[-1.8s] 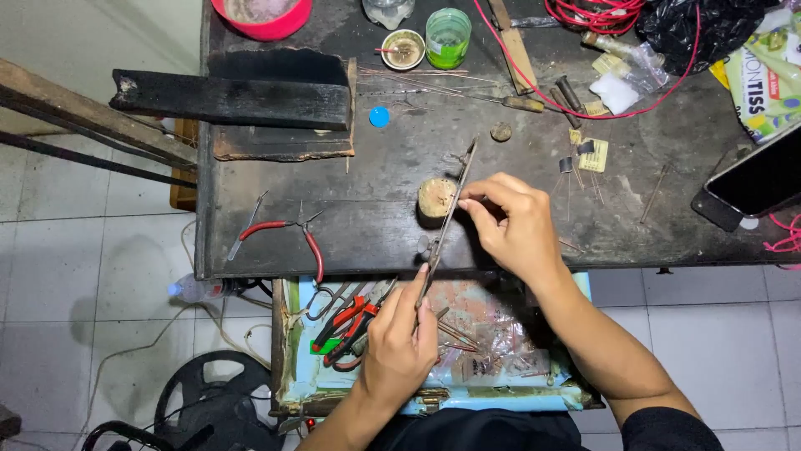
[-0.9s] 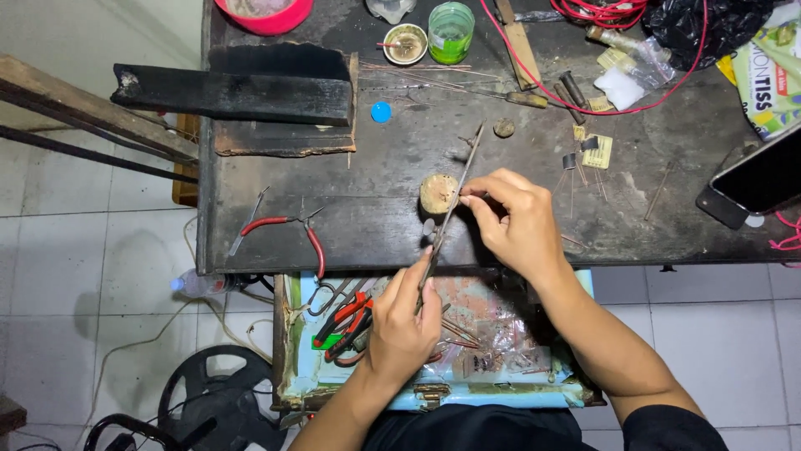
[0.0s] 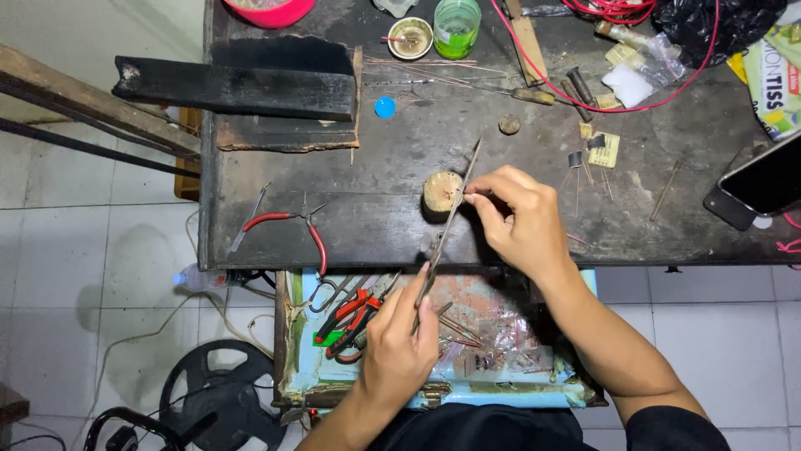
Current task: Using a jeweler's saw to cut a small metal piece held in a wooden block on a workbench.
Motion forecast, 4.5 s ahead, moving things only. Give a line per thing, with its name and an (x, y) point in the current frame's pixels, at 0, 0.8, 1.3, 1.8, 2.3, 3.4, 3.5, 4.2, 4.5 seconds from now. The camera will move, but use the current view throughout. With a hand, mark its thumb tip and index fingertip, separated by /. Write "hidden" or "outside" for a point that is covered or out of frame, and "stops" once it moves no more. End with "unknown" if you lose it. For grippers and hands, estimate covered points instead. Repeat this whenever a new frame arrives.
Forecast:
jeweler's saw: (444, 236) (440, 236) (445, 224) (452, 205) (440, 236) (441, 235) (450, 211) (443, 231) (441, 237)
left hand: (430, 302)/(427, 267) (428, 299)/(429, 267) (433, 287)/(433, 253) (436, 268)/(439, 239) (425, 301)/(423, 268) (430, 300)/(433, 269) (435, 275)/(435, 244) (434, 292)/(437, 260) (430, 304)/(431, 269)

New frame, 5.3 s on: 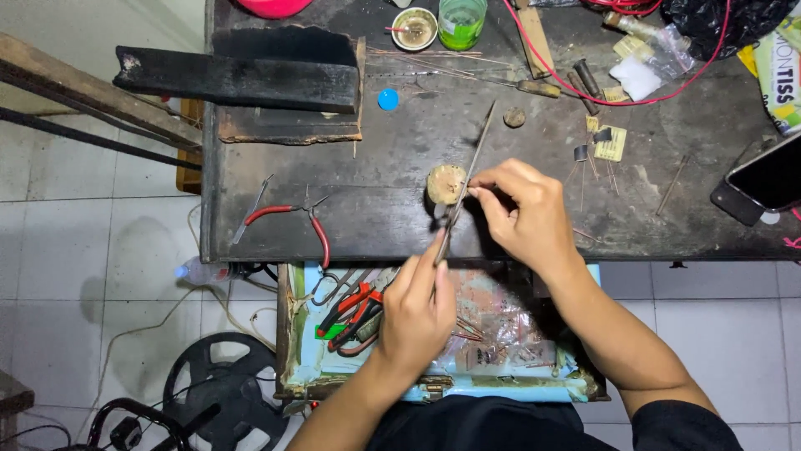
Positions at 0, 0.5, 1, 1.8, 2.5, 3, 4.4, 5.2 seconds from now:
jeweler's saw: (459, 199) (457, 210) (452, 220) (461, 195) (460, 198) (446, 229) (444, 235) (450, 222)
left hand: (443, 268)/(441, 232) (441, 280)/(438, 241) (433, 288)/(433, 250) (440, 260)/(442, 226) (441, 266)/(439, 229) (432, 299)/(428, 260) (435, 300)/(437, 271) (436, 287)/(436, 254)

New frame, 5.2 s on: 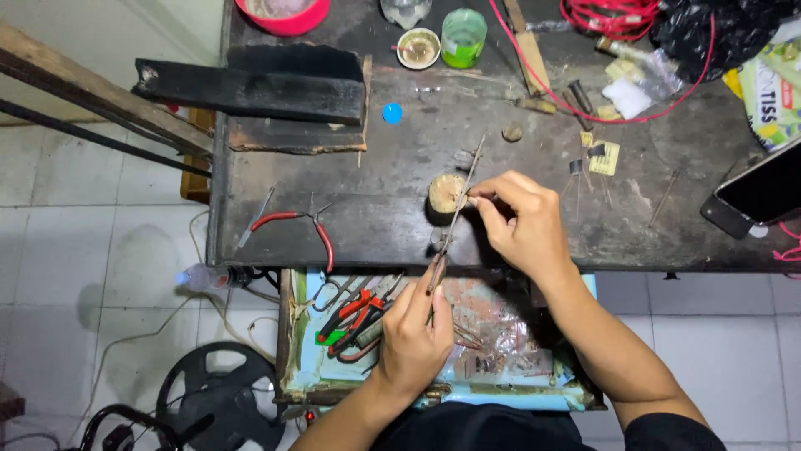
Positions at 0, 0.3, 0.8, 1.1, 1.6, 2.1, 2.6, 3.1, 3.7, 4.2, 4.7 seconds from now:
jeweler's saw: (452, 228) (448, 236) (446, 233) (446, 233) (450, 241) (380, 213) (368, 216) (363, 212) stops
small thin metal rod: (468, 195) (469, 195) (476, 194) (484, 190) (463, 199) (517, 197) (493, 211) (486, 208) (472, 185) (492, 176) (495, 205)
left hand: (438, 292)/(438, 259) (434, 297)/(436, 264) (435, 297)/(438, 269) (436, 297)/(436, 266) (436, 298)/(433, 268) (388, 284)/(385, 254) (363, 271)/(370, 252) (359, 273)/(363, 252) stops
right hand: (476, 195)/(474, 197) (476, 195)/(474, 197) (484, 198)/(482, 196) (489, 193)/(486, 190) (472, 203)/(474, 215) (519, 204)/(526, 207) (499, 220)/(502, 216) (492, 217)/(495, 214) (478, 189)/(484, 185) (488, 178)/(494, 170) (495, 212)/(496, 200)

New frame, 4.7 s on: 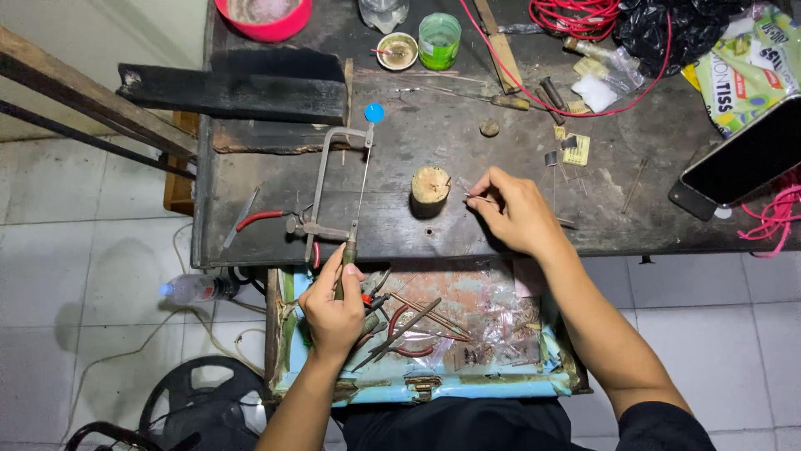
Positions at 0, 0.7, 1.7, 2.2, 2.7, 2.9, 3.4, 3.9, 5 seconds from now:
jeweler's saw: (344, 205) (348, 204) (435, 221) (434, 216) (428, 205) (429, 208) (428, 211) (428, 204) (438, 202)
small thin metal rod: (477, 198) (483, 199) (448, 172) (447, 173) (445, 174) (445, 173) (446, 174) (446, 173) (447, 183)
left hand: (345, 268)/(346, 249) (350, 268)/(349, 247) (412, 298)/(412, 260) (410, 291)/(413, 250) (414, 274)/(413, 238) (416, 278)/(415, 243) (411, 284)/(412, 245) (417, 268)/(414, 234) (421, 262)/(420, 233)
right hand: (476, 205)/(477, 194) (481, 204)/(484, 196) (455, 172)/(456, 174) (456, 174)/(454, 171) (455, 173)/(451, 174) (455, 173)/(450, 174) (454, 172)/(453, 174) (454, 171)/(452, 173) (454, 185)/(453, 185)

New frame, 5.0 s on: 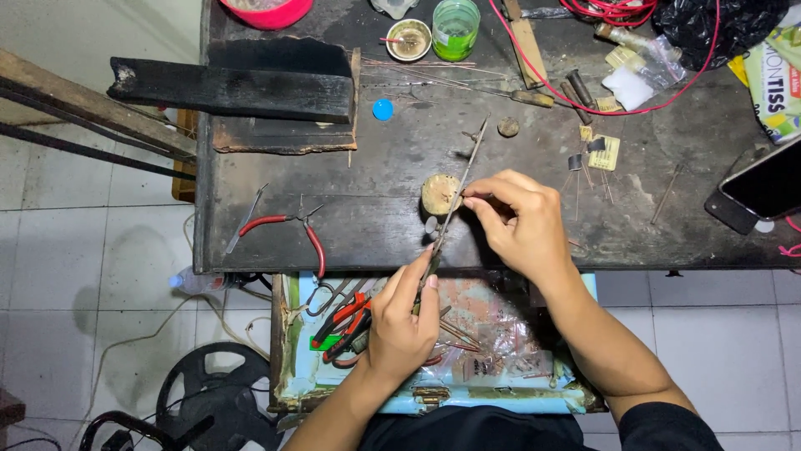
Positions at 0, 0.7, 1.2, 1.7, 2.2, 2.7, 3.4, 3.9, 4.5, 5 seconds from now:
jeweler's saw: (449, 215) (452, 211) (444, 233) (439, 241) (445, 225) (452, 210) (451, 210) (439, 239) (455, 204) (441, 235)
left hand: (430, 280)/(430, 249) (435, 278)/(435, 242) (429, 302)/(429, 263) (425, 309)/(426, 275) (433, 289)/(433, 255) (435, 278)/(435, 242) (435, 276)/(434, 241) (426, 303)/(427, 267) (431, 269)/(438, 240) (426, 304)/(424, 265)

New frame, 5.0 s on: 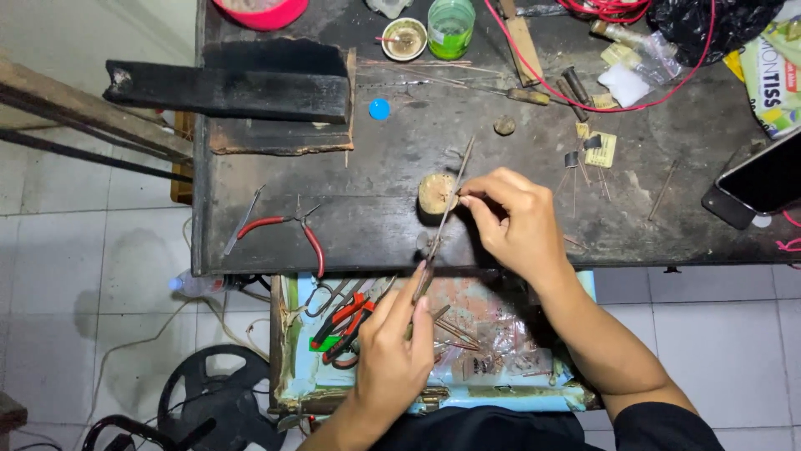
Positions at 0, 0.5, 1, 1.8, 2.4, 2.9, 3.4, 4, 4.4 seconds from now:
jeweler's saw: (438, 234) (449, 210) (440, 227) (434, 244) (443, 222) (441, 232) (439, 225) (437, 223) (390, 214)
left hand: (424, 304)/(421, 264) (431, 276)/(431, 238) (428, 294)/(431, 259) (418, 311)/(417, 273) (425, 286)/(424, 250) (421, 298)/(421, 260) (424, 285)/(421, 251) (423, 285)/(421, 258) (399, 282)/(393, 253)
right hand: (465, 193)/(464, 194) (465, 194)/(464, 195) (466, 195)/(464, 196) (466, 195)/(464, 195) (467, 194)/(463, 195) (466, 195)/(464, 195) (476, 189)/(471, 186) (474, 186)/(475, 180) (453, 193)/(461, 183)

